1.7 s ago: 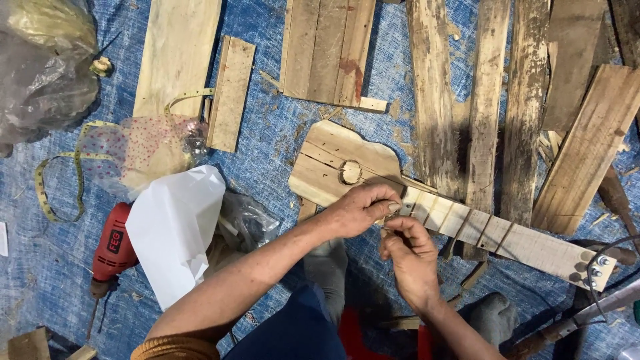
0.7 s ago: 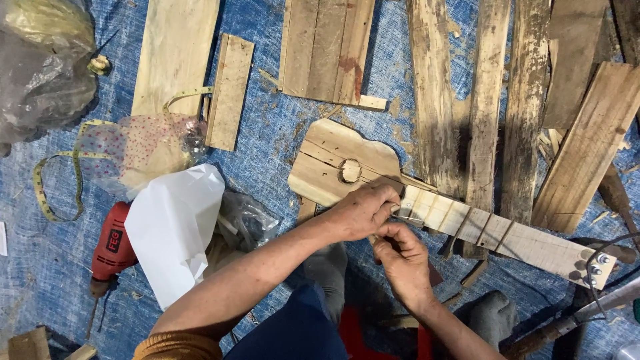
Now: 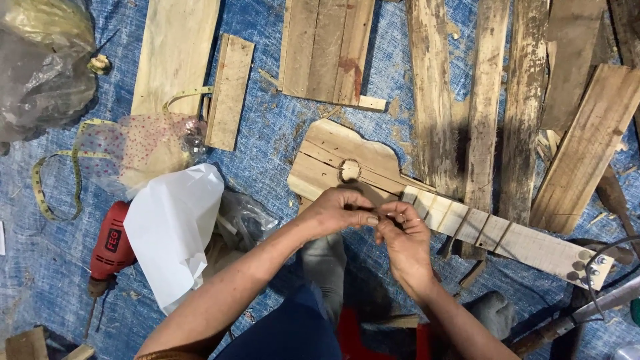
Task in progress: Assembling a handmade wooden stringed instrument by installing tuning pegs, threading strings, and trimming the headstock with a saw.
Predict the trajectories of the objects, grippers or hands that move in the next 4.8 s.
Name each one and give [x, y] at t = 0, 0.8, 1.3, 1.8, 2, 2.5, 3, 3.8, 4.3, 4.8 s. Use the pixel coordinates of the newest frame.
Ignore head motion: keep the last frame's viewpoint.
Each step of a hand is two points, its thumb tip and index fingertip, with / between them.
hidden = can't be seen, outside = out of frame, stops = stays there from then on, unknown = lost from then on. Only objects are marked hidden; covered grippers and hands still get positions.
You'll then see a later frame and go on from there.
thin instrument string: [380, 214] [376, 192] [375, 189] [355, 172] [350, 171] [344, 158] [341, 154] [344, 152] [359, 156] [372, 166]
left hand: [376, 221]/[372, 213] [371, 193]/[374, 192] [367, 188]/[367, 189] [328, 154]/[332, 142] [331, 156]/[332, 146] [330, 154]/[334, 149] [328, 152]/[332, 147] [325, 153]/[333, 142] [332, 152]/[334, 144] [330, 154]/[332, 146]
right hand: [375, 217]/[382, 208] [370, 202]/[376, 199] [386, 194]/[381, 188] [378, 183]/[376, 180] [368, 180]/[366, 175] [357, 167]/[354, 164] [354, 157]/[355, 155] [359, 158]/[359, 160] [391, 169]/[389, 170] [412, 185]/[412, 181]

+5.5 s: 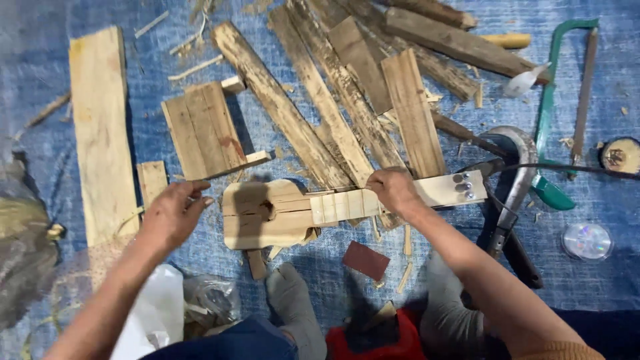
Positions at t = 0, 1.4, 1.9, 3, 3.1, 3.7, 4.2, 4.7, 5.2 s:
thin instrument string: [300, 193] [418, 181] [415, 182] [413, 185] [410, 187] [414, 177] [420, 180] [412, 181] [412, 179]
left hand: [208, 201]/[207, 186] [408, 185]/[408, 183] [405, 188]/[403, 185] [406, 189]/[405, 186] [408, 190]/[405, 187] [405, 191]/[404, 184] [404, 189]/[402, 182] [399, 184]/[401, 182] [403, 188]/[400, 183]
right hand: [370, 181]/[369, 180] [435, 180]/[432, 176] [432, 181]/[433, 181] [419, 192]/[421, 189] [413, 190]/[414, 189] [427, 163]/[424, 161] [443, 187]/[438, 184] [423, 189]/[422, 184] [424, 164]/[422, 166]

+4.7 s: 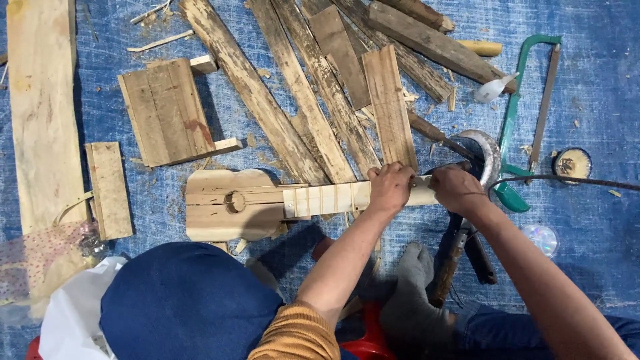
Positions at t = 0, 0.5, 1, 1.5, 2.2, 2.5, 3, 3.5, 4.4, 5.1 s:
right hand: [433, 185]/[432, 181] [435, 161]/[433, 163] [452, 180]/[449, 179] [441, 183]/[439, 185] [453, 172]/[452, 170] [456, 187]/[452, 184] [455, 199]/[450, 196] [446, 209]/[444, 204] [464, 202]/[463, 200] [430, 184]/[425, 181]

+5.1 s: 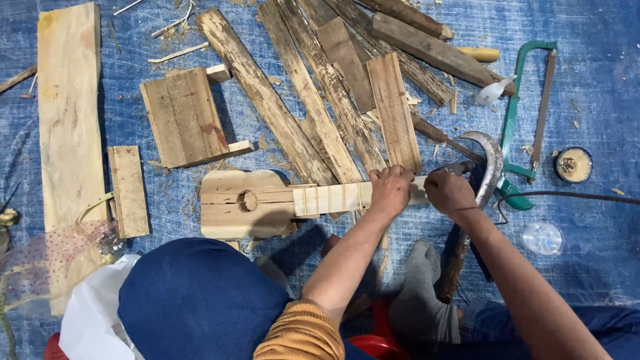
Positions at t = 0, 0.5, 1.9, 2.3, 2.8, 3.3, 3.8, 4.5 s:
thin instrument string: [420, 177] [431, 173] [422, 176] [432, 175] [431, 179] [424, 179] [434, 178] [433, 177]
right hand: [429, 183]/[425, 181] [450, 149]/[449, 147] [429, 171]/[424, 169] [459, 168]/[458, 168] [454, 183]/[449, 188] [435, 171]/[433, 172] [456, 182]/[458, 179] [454, 169]/[453, 168]

